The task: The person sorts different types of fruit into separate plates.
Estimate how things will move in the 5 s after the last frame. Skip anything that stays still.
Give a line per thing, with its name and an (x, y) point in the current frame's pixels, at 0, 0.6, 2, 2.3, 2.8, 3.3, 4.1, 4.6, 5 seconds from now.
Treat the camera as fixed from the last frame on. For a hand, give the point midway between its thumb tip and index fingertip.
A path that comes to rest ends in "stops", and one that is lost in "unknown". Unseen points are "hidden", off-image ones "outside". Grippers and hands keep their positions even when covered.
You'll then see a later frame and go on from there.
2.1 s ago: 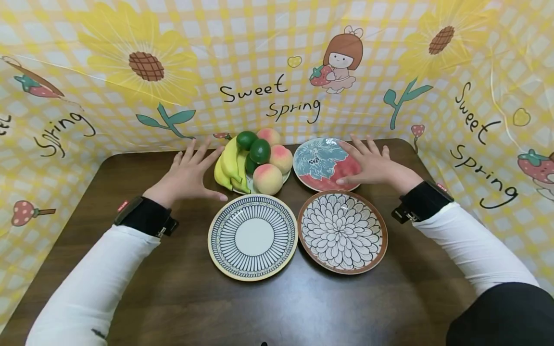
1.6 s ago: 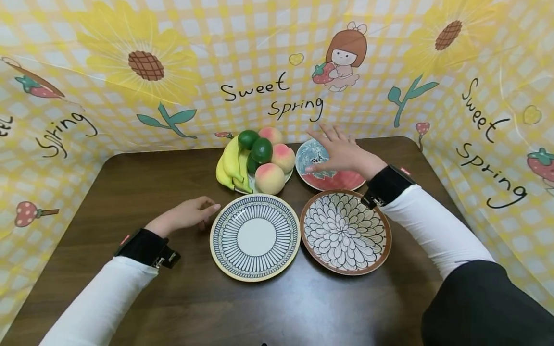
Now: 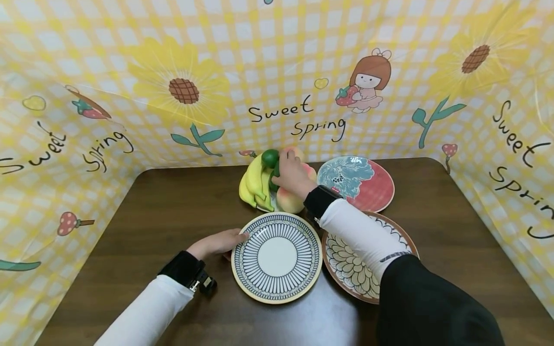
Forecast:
green avocado: (277, 169) (278, 168) (280, 222) (287, 230) (291, 237) (291, 237) (293, 235) (296, 231) (296, 231)
right hand: (269, 164) (269, 164) (267, 223) (274, 232) (277, 241) (278, 241) (276, 238) (271, 228) (267, 200)

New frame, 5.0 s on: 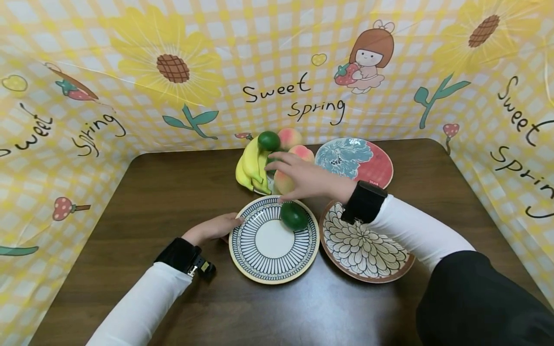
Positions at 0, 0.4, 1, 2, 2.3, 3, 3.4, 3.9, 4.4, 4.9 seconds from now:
green avocado: (269, 141) (269, 141) (269, 141) (268, 142) (267, 142) (265, 143) (266, 138) (263, 137) (259, 162) (266, 206)
right hand: (264, 185) (261, 166) (257, 144) (258, 144) (254, 143) (254, 141) (254, 136) (251, 136) (246, 161) (253, 206)

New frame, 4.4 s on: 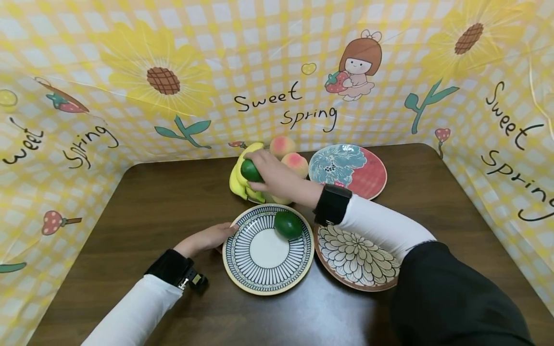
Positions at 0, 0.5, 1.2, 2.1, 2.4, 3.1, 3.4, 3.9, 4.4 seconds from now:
green avocado: (252, 170) (259, 214) (270, 256) (275, 267) stops
right hand: (239, 169) (246, 214) (258, 256) (262, 268) (260, 272) (243, 226) (243, 172) (249, 155) (252, 165)

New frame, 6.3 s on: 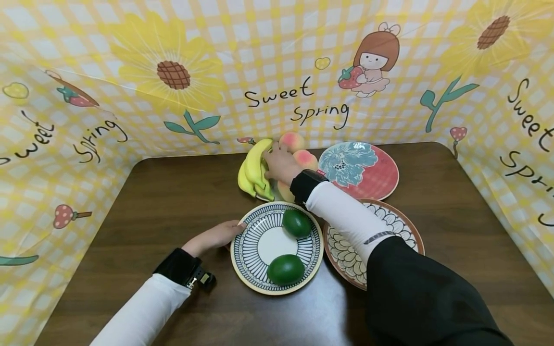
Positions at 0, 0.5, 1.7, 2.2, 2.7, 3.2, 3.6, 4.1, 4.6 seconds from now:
green avocado: hidden hidden (272, 156) (265, 202) (268, 243) (267, 244) (267, 245) (267, 244) (253, 258)
right hand: (257, 166) (257, 159) (259, 158) (251, 205) (255, 248) (255, 247) (253, 246) (250, 245) (282, 218)

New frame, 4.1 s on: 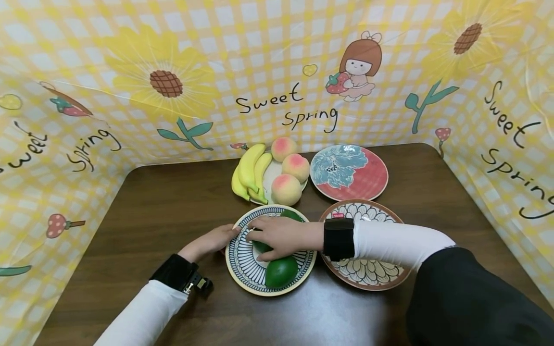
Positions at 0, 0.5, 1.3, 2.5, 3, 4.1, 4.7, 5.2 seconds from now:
green avocado: (261, 246) (258, 258) stops
left hand: (234, 231) (235, 231) (234, 230) (220, 189) (257, 168) (289, 183) stops
right hand: (244, 247) (275, 219) (391, 228) (390, 234) stops

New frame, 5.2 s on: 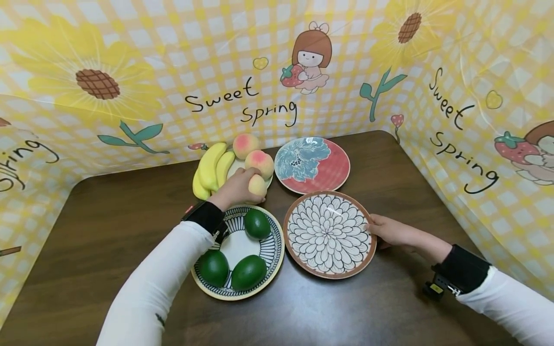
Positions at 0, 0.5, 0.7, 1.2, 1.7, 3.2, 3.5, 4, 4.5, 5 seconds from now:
pink and yellow peach: (255, 185) (254, 184) (254, 183) (265, 177) (291, 179) (354, 218) (354, 220) (355, 221) (356, 219) (348, 220)
left hand: (254, 186) (253, 185) (253, 183) (265, 178) (291, 178) (352, 219) (354, 221) (354, 222) (356, 216) (325, 167)

